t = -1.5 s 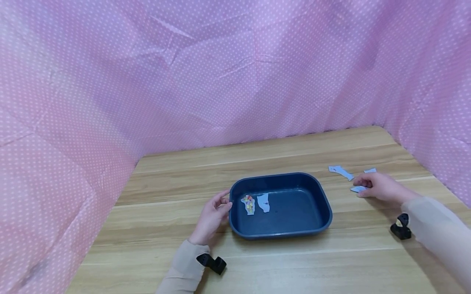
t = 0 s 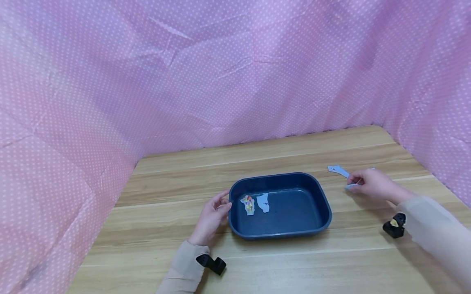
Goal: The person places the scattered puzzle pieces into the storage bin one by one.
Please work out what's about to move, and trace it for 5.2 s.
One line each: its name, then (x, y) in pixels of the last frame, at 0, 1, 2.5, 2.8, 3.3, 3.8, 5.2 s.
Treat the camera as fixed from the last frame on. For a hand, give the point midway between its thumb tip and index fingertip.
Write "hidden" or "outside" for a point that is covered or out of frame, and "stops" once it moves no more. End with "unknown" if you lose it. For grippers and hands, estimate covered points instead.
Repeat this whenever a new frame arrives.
small pale blue puzzle piece: (352, 187) (342, 182) (316, 175) (306, 167) (288, 161) (276, 174) (274, 196)
right hand: (349, 190) (336, 180) (314, 171) (306, 163) (289, 157) (275, 170) (270, 194)

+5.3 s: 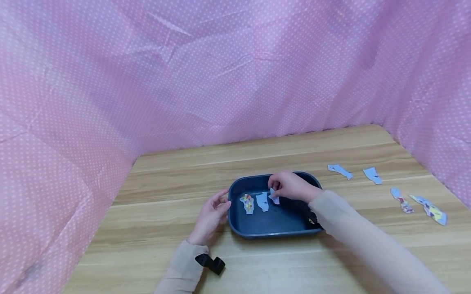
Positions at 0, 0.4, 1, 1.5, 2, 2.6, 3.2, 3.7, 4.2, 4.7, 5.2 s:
right hand: (270, 194) (269, 196) (270, 197) (271, 198) (272, 199) (271, 199) (269, 192) (273, 181) (294, 168) (310, 166) (322, 164)

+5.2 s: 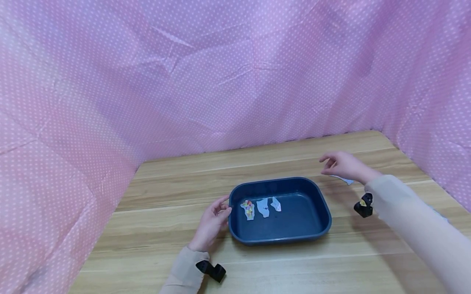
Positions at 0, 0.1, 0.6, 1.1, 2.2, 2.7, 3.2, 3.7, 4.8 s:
right hand: (321, 168) (323, 169) (330, 171) (333, 173) (340, 177) (340, 177) (340, 179) (340, 180) (343, 176)

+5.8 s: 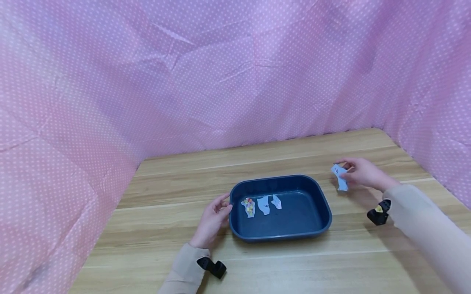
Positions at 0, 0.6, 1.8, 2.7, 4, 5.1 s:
long pale blue puzzle piece: (341, 177) (337, 172) (306, 169) (285, 173) (283, 193) (288, 199)
right hand: (338, 171) (335, 165) (304, 161) (284, 164) (279, 188) (284, 193)

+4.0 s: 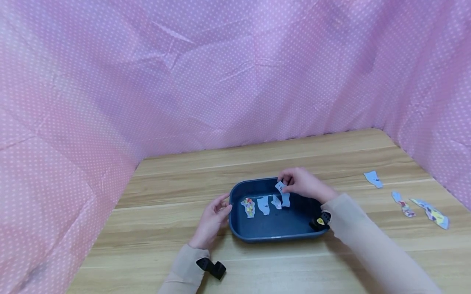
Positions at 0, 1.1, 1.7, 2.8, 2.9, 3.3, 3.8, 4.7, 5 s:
long pale blue puzzle piece: (284, 194) (288, 200) (288, 203) stops
right hand: (280, 188) (285, 193) (284, 198) (284, 201) (283, 200) (283, 196) (287, 184) (312, 183) (323, 184)

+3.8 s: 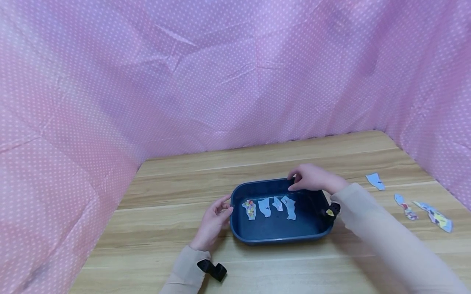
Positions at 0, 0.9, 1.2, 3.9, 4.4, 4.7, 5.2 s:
right hand: (288, 186) (314, 185) (325, 186) unknown

